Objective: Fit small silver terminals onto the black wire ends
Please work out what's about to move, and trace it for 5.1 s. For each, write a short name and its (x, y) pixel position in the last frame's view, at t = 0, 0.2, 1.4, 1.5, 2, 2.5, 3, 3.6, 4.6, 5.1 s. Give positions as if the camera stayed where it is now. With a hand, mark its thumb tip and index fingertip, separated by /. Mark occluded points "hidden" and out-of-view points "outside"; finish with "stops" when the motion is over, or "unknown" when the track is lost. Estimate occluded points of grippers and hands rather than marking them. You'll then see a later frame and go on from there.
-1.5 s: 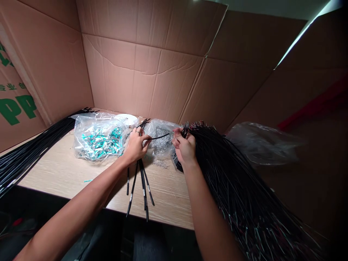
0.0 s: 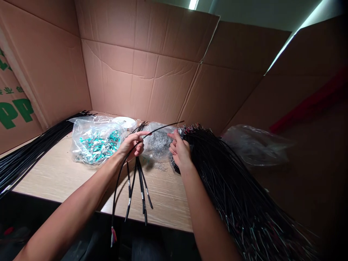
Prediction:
black thread snips: (182, 136) (185, 134) (171, 137) (169, 137) (171, 138) (193, 135) (215, 139) (169, 142) (154, 149) (169, 141)
long black wire: (127, 156) (129, 168) (120, 198) (113, 202) (101, 210) (87, 223) (101, 220) (100, 219) (109, 208) (106, 213)
left hand: (143, 139)/(150, 134) (150, 150)/(158, 146) (158, 147)/(156, 150) (159, 144)/(157, 152) (159, 145)/(154, 153) (158, 146)/(153, 155) (154, 140)/(153, 149) (155, 143)/(154, 149) (157, 143)/(153, 148) (158, 144)/(155, 149)

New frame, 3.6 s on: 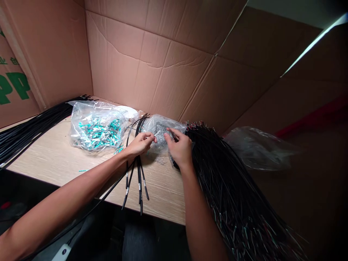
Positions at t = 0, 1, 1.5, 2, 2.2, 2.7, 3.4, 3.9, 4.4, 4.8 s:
black thread snips: (172, 136) (156, 141) (173, 135) (170, 135) (176, 135) (188, 132) (187, 130) (187, 130) (189, 132) (190, 132)
long black wire: (97, 204) (106, 195) (103, 199) (101, 199) (100, 199) (101, 199) (101, 198) stops
left hand: (157, 136)/(156, 142) (160, 135)/(155, 140) (162, 137)/(157, 142) (159, 143)/(154, 146) (157, 139)/(155, 142) (157, 137)/(155, 141) (158, 137)/(157, 141) (159, 137)/(157, 142) stops
right hand: (168, 134)/(167, 130) (156, 140)/(154, 138) (160, 132)/(161, 134) (158, 135)/(160, 139) (168, 129)/(164, 133) (182, 127)/(178, 134) (182, 127)/(178, 136) (183, 128)/(181, 138) (190, 133)/(183, 142) (190, 135)/(183, 143)

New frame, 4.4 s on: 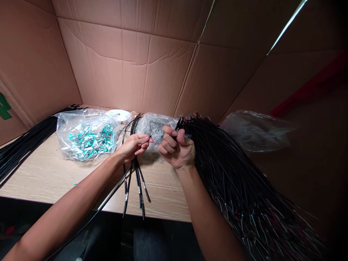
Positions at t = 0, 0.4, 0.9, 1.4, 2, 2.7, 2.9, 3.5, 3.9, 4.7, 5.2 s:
black thread snips: (179, 125) (180, 126) (178, 126) (178, 125) (179, 125) (178, 125) (177, 125) (176, 125) (175, 126) (176, 124) (161, 135)
right hand: (179, 127)/(175, 137) (180, 129)/(176, 138) (174, 128)/(169, 133) (174, 125)/(173, 135) (171, 127)/(166, 127) (172, 125)/(174, 136) (172, 125)/(172, 137) (171, 126)/(173, 137) (170, 127)/(171, 138) (169, 124)/(167, 130) (150, 136)/(151, 133)

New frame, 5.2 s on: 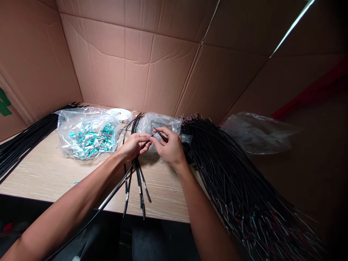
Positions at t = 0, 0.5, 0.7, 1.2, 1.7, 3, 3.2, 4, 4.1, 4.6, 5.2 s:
black thread snips: (163, 136) (168, 136) (174, 131) (171, 131) (168, 134) (168, 134) (171, 132) (159, 138) (159, 138) (161, 140) (162, 139)
left hand: (154, 137)/(152, 141) (155, 135)/(152, 137) (154, 137)/(153, 138) (155, 139)/(151, 143) (154, 137)/(150, 142) (152, 133)/(149, 135) (150, 133)/(148, 134) (153, 134)/(148, 138) stops
right hand: (152, 136)/(153, 133) (156, 134)/(155, 133) (160, 130)/(161, 129) (156, 132)/(157, 133) (155, 134)/(155, 135) (156, 135)/(158, 137) (164, 127)/(162, 137) (156, 137)/(156, 144) (155, 138)/(156, 145) (155, 138)/(156, 147) (154, 138)/(152, 142)

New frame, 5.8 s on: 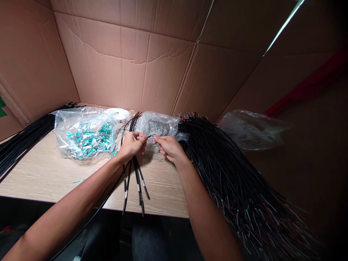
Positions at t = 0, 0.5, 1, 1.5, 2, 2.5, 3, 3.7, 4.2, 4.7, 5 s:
long black wire: (101, 207) (101, 208) (100, 208) (99, 206) (99, 206) (92, 205) (104, 207) (93, 206) (86, 198) (82, 191) (84, 193)
right hand: (152, 133)/(154, 143) (151, 136)/(151, 141) (155, 132)/(154, 140) (153, 137)/(154, 142) (153, 138)/(153, 144) (153, 133)/(153, 136) (152, 135)/(151, 141) (151, 133)/(151, 139) (151, 134)/(152, 139) (157, 127)/(156, 137) (153, 129)/(157, 137)

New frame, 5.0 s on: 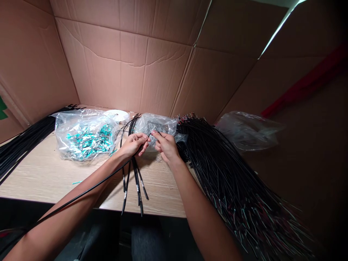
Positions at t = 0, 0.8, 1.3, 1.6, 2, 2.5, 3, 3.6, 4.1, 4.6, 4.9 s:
black thread snips: (160, 135) (163, 135) (161, 137) (161, 137) (160, 137) (161, 137) (161, 131) (161, 132) (181, 125) (186, 127) (189, 128)
long black wire: (84, 194) (100, 207) (92, 199) (92, 201) (96, 205) (77, 188) (74, 184) (76, 187) (107, 148) stops
left hand: (152, 136)/(150, 142) (153, 139)/(147, 142) (150, 133)/(146, 137) (151, 134)/(148, 139) (147, 139)/(144, 145) (148, 133)/(147, 142) (146, 135)/(147, 142) (149, 140)/(150, 147) (137, 126)/(148, 130) (160, 157)/(159, 155) (154, 138)/(158, 122)
right hand: (151, 131)/(155, 138) (153, 130)/(158, 138) (151, 130)/(152, 140) (151, 131)/(151, 141) (149, 132)/(150, 143) (150, 133)/(151, 142) (154, 129)/(154, 134) (151, 134)/(155, 138) (172, 123)/(180, 133) unknown

